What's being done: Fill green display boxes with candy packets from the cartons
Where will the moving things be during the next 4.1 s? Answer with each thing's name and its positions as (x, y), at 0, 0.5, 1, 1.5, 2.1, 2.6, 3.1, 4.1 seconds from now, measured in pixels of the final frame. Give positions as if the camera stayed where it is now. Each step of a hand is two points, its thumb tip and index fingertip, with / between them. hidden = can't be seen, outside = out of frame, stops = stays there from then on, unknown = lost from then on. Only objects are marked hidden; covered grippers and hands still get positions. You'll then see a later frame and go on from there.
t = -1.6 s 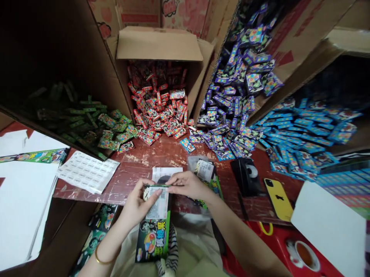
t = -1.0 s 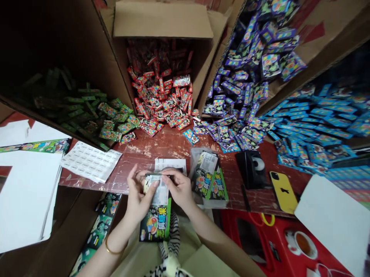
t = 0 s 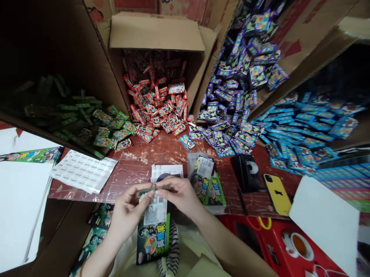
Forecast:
green and black display box: (153, 226) (153, 226) (151, 217) (152, 216) (152, 221) (160, 188) (149, 196) (169, 220)
left hand: (152, 191)/(151, 184) (155, 188)/(154, 187) (154, 177)/(153, 179) (155, 177)/(153, 180) (159, 185)/(151, 182) (145, 199)/(144, 192) unknown
right hand: (157, 190)/(156, 185) (160, 187)/(160, 188) (158, 164)/(161, 163) (156, 163)/(157, 151) (153, 182)/(153, 163) (175, 171)/(178, 152) (170, 208)/(175, 189) (179, 188)/(196, 167)

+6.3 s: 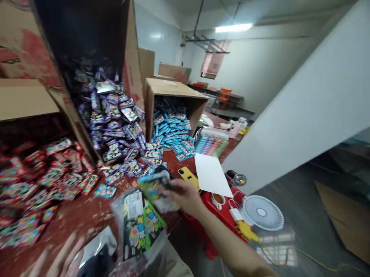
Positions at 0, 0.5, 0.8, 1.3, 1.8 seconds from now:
right hand: (170, 192)/(171, 185) (213, 141)/(212, 136) (211, 141)/(211, 135) (126, 205)/(128, 199) (124, 222)/(128, 225)

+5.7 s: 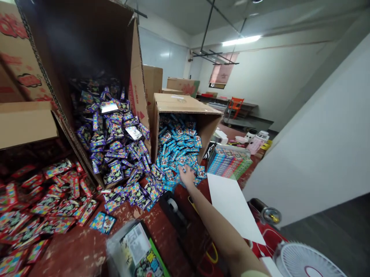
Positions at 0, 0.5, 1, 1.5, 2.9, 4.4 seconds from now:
blue candy packet: hidden hidden (171, 181) outside hidden hidden
right hand: (179, 169)/(182, 167) (180, 172)/(181, 174) (167, 183)/(170, 185) outside/(71, 276) outside outside/(72, 263)

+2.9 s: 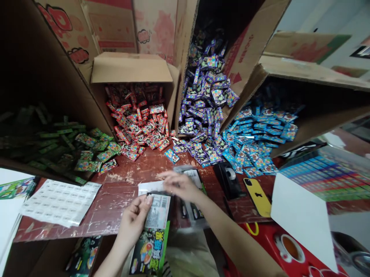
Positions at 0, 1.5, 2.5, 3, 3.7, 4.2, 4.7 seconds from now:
green and black display box: (151, 234) (152, 232) (155, 240) (152, 234) (146, 233) (149, 236) (132, 238)
purple candy packet: hidden (178, 174) (162, 189) (157, 187) hidden hidden hidden
red candy packet: hidden (157, 170) (157, 170) (157, 170) (160, 164) (147, 190) hidden
left hand: (151, 200)/(155, 200) (147, 201)/(150, 198) (156, 203)/(159, 199) (150, 202)/(154, 198) (139, 202)/(142, 197) (146, 202)/(149, 198) (117, 212)/(123, 207)
right hand: (159, 175)/(159, 174) (175, 163)/(177, 159) (156, 187)/(157, 188) (156, 199)/(156, 193) (155, 162)/(156, 155) (155, 194)/(151, 190) (96, 172)/(94, 161)

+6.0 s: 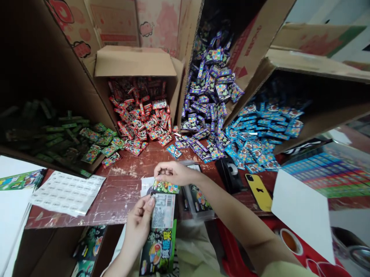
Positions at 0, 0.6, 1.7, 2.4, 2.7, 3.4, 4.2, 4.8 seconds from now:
green and black display box: (159, 233) (152, 233) (153, 237) (151, 235) (151, 240) (151, 237) (108, 192) (108, 192)
green candy packet: (166, 186) (155, 192) (155, 199) hidden hidden hidden hidden hidden
grey round weight: (152, 192) (152, 192) (152, 192) (152, 192) (152, 192) (152, 192) (179, 170) (181, 168)
left hand: (154, 198)/(157, 195) (151, 204)/(145, 187) (152, 207)/(145, 198) (146, 202)/(148, 198) (149, 205)/(148, 204) (151, 196)/(148, 194) (154, 184)/(153, 176) (143, 176)/(143, 177)
right hand: (157, 181)/(152, 180) (158, 201)/(152, 190) (164, 208)/(172, 197) (161, 200)/(162, 196) (156, 205)/(158, 204) (162, 197)/(158, 192) (179, 177)/(181, 166) (159, 186)/(160, 171)

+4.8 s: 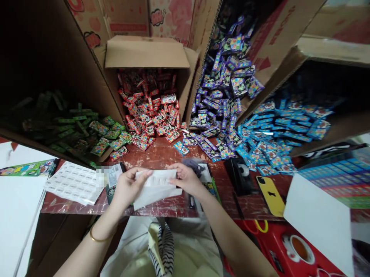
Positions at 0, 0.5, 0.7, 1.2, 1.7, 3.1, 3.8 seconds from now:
folded white sticker sheet: (158, 187) (164, 194) (166, 203) (162, 200) (164, 202) (168, 189) (163, 184)
left hand: (151, 172)/(149, 173) (154, 183)/(158, 182) (156, 183)/(159, 184) (158, 184)/(156, 185) (154, 178)/(144, 192) (155, 172)/(151, 181) (155, 176)/(154, 178)
right hand: (166, 183)/(167, 167) (171, 175)/(168, 177) (173, 177)/(168, 176) (181, 173)/(174, 173) (176, 172)/(175, 178) (183, 167)/(185, 175) (191, 173)/(192, 170)

